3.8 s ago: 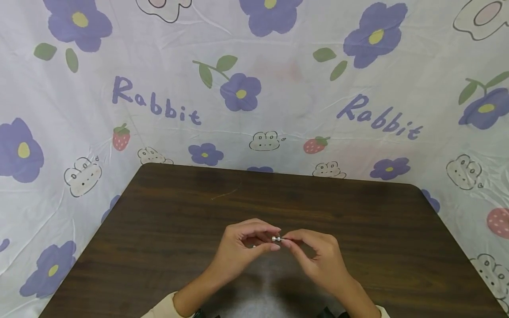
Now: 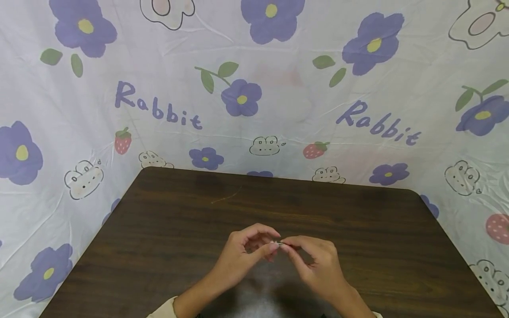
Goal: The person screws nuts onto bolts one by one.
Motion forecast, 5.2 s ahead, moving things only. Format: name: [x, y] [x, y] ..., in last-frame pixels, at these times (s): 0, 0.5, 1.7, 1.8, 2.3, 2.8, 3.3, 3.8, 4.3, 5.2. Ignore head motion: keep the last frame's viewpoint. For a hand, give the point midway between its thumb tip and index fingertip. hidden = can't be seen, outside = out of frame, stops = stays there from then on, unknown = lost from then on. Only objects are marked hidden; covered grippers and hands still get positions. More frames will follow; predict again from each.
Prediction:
silver bolt: [281, 244] [282, 244] [281, 244] [281, 245] [279, 242] [281, 244] [278, 243] [279, 243] [270, 269] [263, 296]
silver hex nut: [277, 244] [277, 244] [277, 243] [276, 244] [275, 242] [276, 243] [274, 242] [274, 243] [266, 269] [261, 295]
left hand: [279, 234] [278, 236] [279, 241] [278, 241] [281, 237] [278, 240] [280, 237] [278, 237] [270, 261] [263, 284]
right hand: [284, 239] [283, 240] [284, 240] [284, 240] [286, 239] [284, 240] [285, 239] [285, 239] [275, 260] [270, 285]

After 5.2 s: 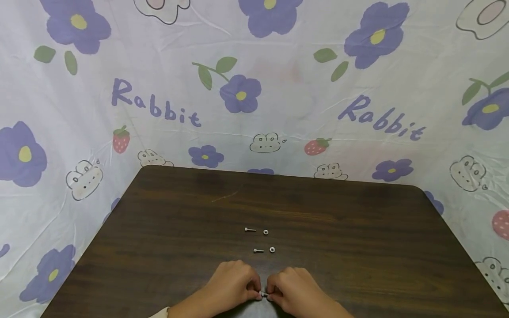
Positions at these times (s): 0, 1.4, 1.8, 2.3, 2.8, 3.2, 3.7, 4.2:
left hand: [264, 283] [261, 243] [261, 243] [259, 241] stops
right hand: [271, 285] [279, 244] [275, 242] [274, 243] [274, 244] [276, 246] [275, 247] [275, 240]

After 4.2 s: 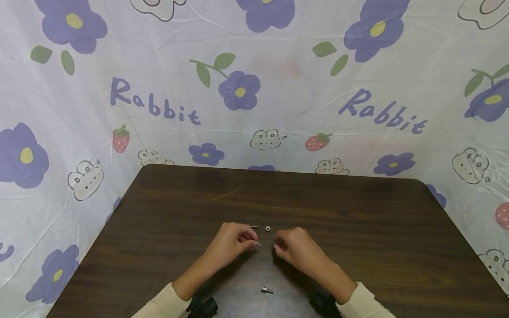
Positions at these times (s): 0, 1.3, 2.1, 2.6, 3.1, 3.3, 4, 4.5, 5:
silver bolt: [258, 244] [265, 239] [266, 240] [266, 240] [266, 240] [268, 239] [268, 226] [270, 229] [268, 224]
silver hex nut: [275, 245] [272, 241] [270, 241] [270, 241] [269, 241] [271, 240] [272, 227] [275, 229] [273, 224]
left hand: [261, 236] [267, 231] [270, 231] [269, 231] [270, 230] [271, 230] [267, 218] stops
right hand: [277, 237] [273, 234] [270, 235] [272, 234] [271, 235] [274, 233] [277, 223] stops

